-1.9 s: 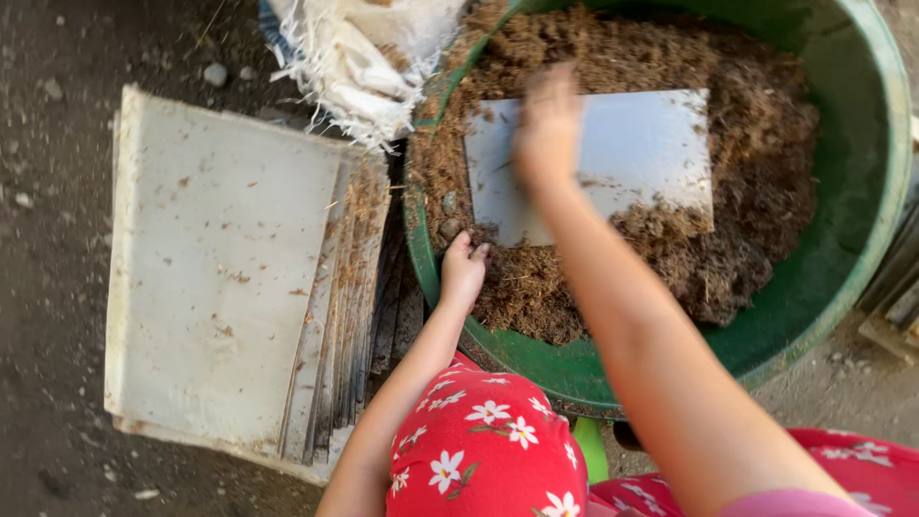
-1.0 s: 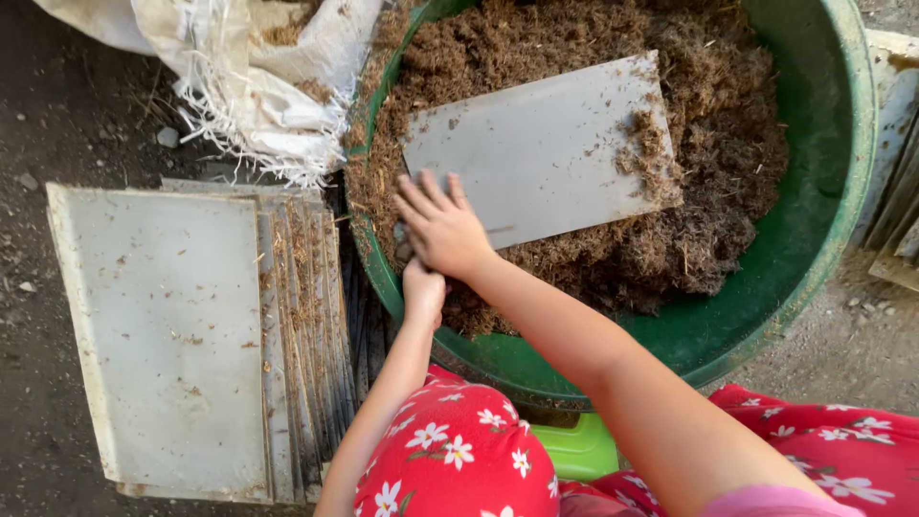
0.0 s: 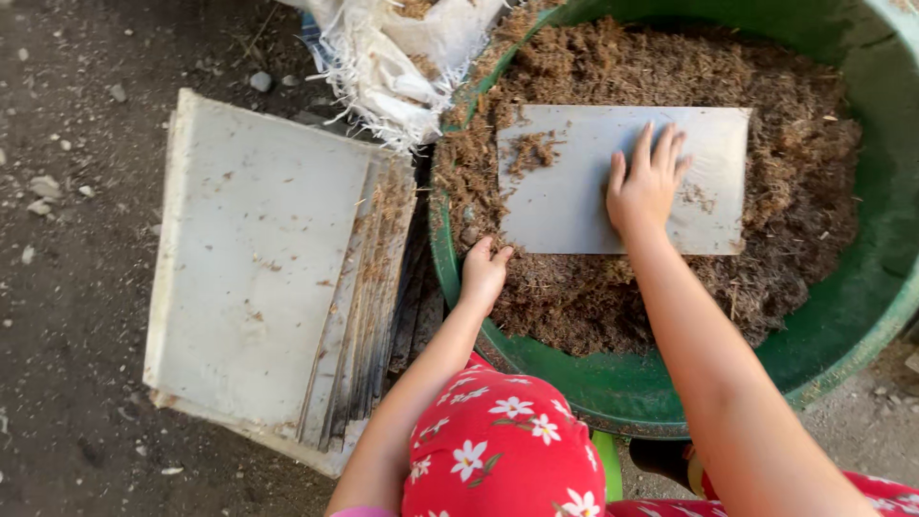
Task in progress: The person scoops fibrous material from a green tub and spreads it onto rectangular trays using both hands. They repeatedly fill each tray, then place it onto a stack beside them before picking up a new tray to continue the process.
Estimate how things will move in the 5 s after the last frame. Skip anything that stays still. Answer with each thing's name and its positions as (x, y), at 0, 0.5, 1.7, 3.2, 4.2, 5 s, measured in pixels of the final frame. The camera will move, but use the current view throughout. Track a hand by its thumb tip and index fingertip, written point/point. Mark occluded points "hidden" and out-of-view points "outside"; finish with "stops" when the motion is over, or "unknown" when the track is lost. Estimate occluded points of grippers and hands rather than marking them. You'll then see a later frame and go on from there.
clean gray rectangular metal tray: (623, 180) (625, 177) (625, 166) (138, 423) (266, 444) hidden
left hand: (511, 247)/(493, 233) (507, 247)/(505, 242) (538, 131)/(525, 111) (209, 503)/(191, 499) (214, 431)/(177, 429) (480, 245)/(484, 208)
right hand: (617, 154)/(654, 123) (518, 233)/(504, 192) (885, 194)/outside unknown

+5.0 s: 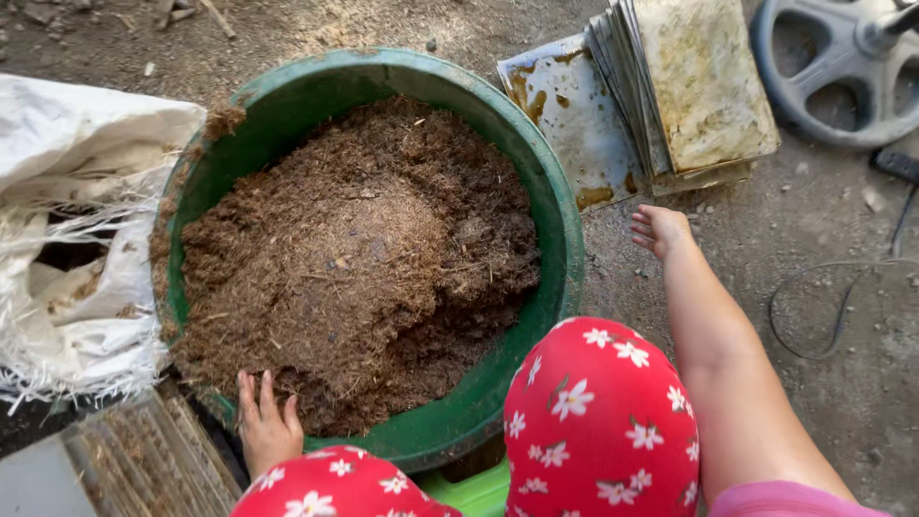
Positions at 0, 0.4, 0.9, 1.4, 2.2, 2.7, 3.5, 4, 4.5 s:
left hand: (294, 396)/(268, 371) (290, 406)/(269, 380) (285, 411)/(263, 384) (282, 414)/(261, 388) (282, 411)/(262, 384) (284, 412)/(261, 385) (293, 400)/(269, 373) (305, 379)/(283, 354) (304, 369)/(272, 343)
right hand: (636, 196)/(633, 198) (570, 203)/(564, 207) (582, 207)/(581, 208) (580, 189)/(581, 188) (608, 205)/(624, 191) (641, 188)/(637, 191) (642, 193)/(632, 185) unknown

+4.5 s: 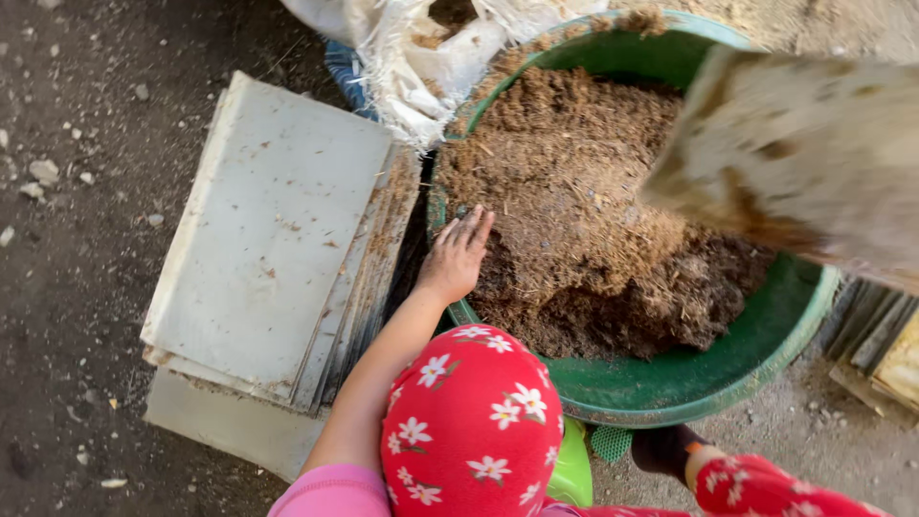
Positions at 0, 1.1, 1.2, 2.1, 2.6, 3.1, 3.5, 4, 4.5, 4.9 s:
brown-stained rectangular metal tray: hidden (598, 180) (598, 180) (583, 205) (582, 210) (584, 209) (572, 215) (589, 213) (590, 212) (606, 204)
clump of brown fibrous material: hidden hidden hidden (557, 236) (627, 209) (494, 210) (701, 198) (526, 184) (724, 264) (599, 312)
left hand: (480, 251)/(488, 213) (472, 261)/(488, 221) (473, 261)/(485, 221) (504, 266)/(489, 227) (488, 268)/(468, 242) (486, 262)/(475, 237) (489, 268)/(474, 241) (491, 263)/(475, 236) (495, 261)/(482, 234) (513, 235)/(504, 202)

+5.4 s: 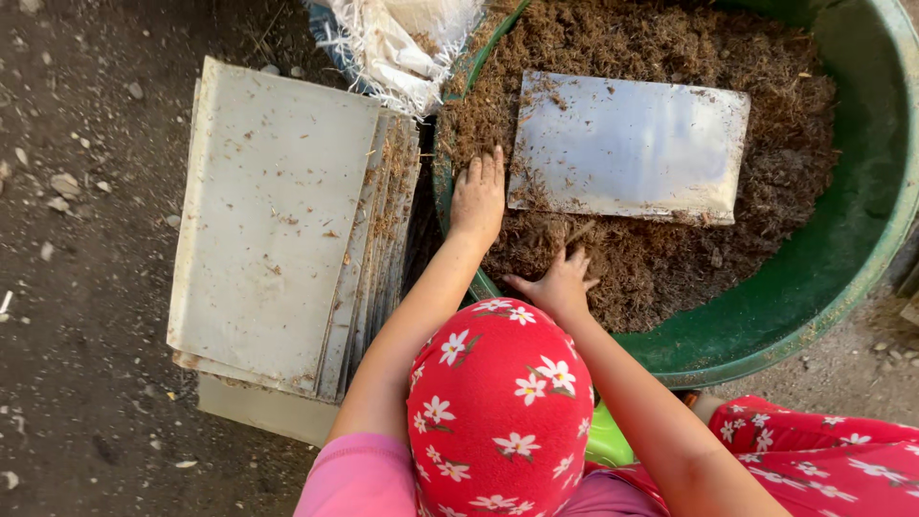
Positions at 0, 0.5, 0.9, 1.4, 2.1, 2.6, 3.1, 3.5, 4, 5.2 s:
brown-stained rectangular metal tray: (629, 146) (629, 146) (629, 146) (629, 146) (646, 160) (645, 157) (644, 167) (644, 157) (632, 161) (628, 152)
clump of brown fibrous material: (553, 247) (533, 240) (563, 251) (579, 172) (559, 107) (544, 196) (564, 51) (529, 188) hidden hidden
left hand: (490, 190)/(494, 143) (497, 238)/(488, 199) (538, 270)/(522, 257) (533, 195)/(515, 161) (522, 212)/(514, 206) (516, 224)/(518, 205) (509, 216)/(516, 212) (503, 224)/(513, 222) (528, 229)/(527, 223) (525, 242)/(525, 231)
right hand: (510, 283)/(567, 244) (519, 268)/(551, 249) (567, 274)/(574, 240) (600, 215)/(633, 153) (529, 141)/(525, 127) (517, 219)/(509, 197) (532, 89)/(537, 73) (510, 208)/(519, 203) (648, 167)/(678, 142) (552, 225)/(560, 190)

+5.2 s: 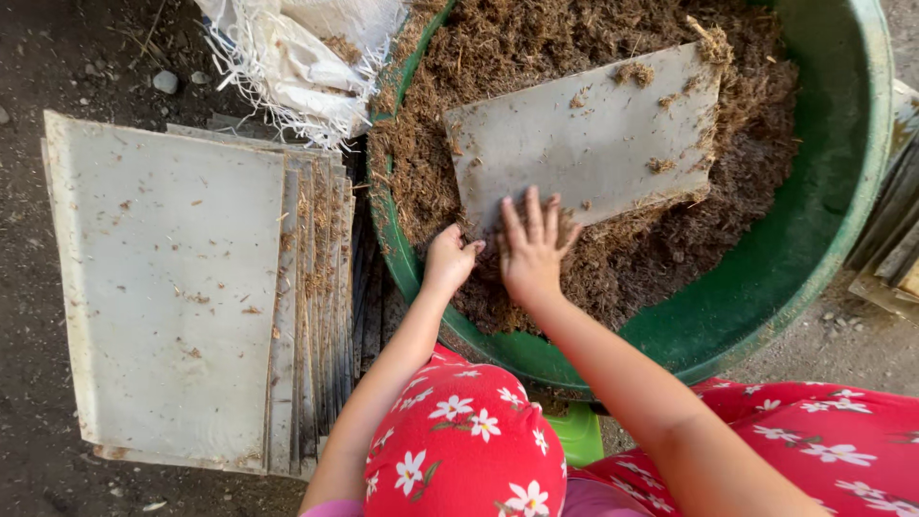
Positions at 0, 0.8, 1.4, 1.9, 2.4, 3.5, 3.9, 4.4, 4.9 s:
brown-stained rectangular metal tray: (583, 141) (582, 143) (581, 136) (573, 139) (587, 139) (584, 145) (584, 145) (572, 141) (763, 26)
clump of brown fibrous material: hidden (630, 232) (612, 220) (725, 141) (595, 243) (587, 71) hidden hidden hidden
left hand: (483, 244)/(482, 232) (487, 241)/(484, 227) (490, 230)/(482, 222) (481, 244)/(476, 234) (487, 235)/(478, 230) (475, 241)/(472, 217) (471, 239)/(474, 221) (476, 161)/(466, 148) outside
right hand: (508, 230)/(514, 193) (620, 233)/(649, 224) (583, 230)/(642, 205) (723, 134)/(767, 126) (563, 247)/(621, 232) (563, 102)/(561, 104) (538, 153)/(539, 133) (640, 207)/(689, 190) (493, 308)/(515, 246)

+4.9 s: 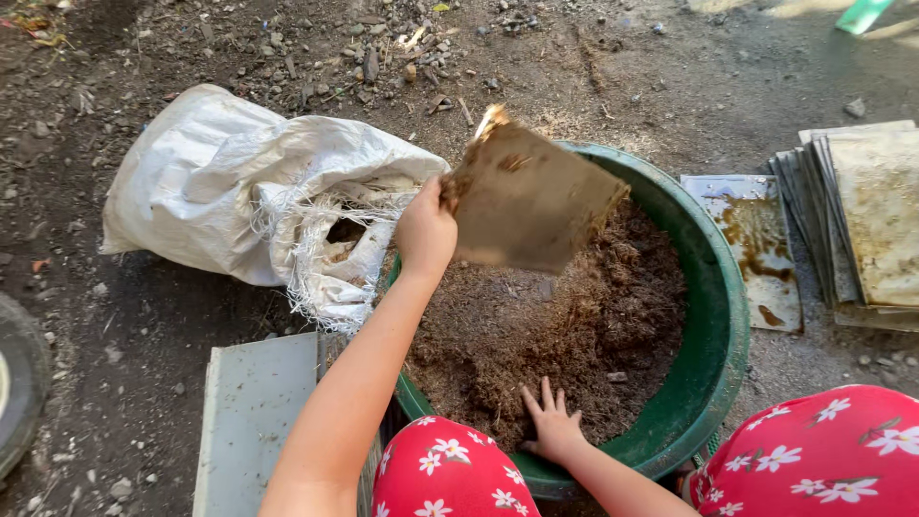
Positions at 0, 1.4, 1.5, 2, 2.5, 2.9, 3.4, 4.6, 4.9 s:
brown-stained rectangular metal tray: (534, 198) (508, 290) (512, 296) (524, 300) (528, 311) (530, 312) (532, 307) (539, 304) (540, 305)
clump of brown fibrous material: hidden (568, 379) (560, 359) (465, 336) (518, 301) (495, 261) (648, 259) (466, 248) (479, 289)
left hand: (447, 205)/(446, 191) (471, 364)/(457, 346) (476, 372)/(467, 355) (474, 383)/(470, 375) (485, 395)/(478, 388) (481, 398)/(473, 384) (489, 390)/(480, 376) (509, 388)/(502, 371) (510, 386)/(501, 366)
right hand: (524, 452)/(522, 387) (559, 407)/(557, 373) (555, 381)/(548, 350) (463, 352)/(462, 347) (515, 320)/(515, 321) (496, 283)/(493, 277) (643, 275)/(641, 262) (466, 263)/(459, 236) (482, 282)/(468, 243)

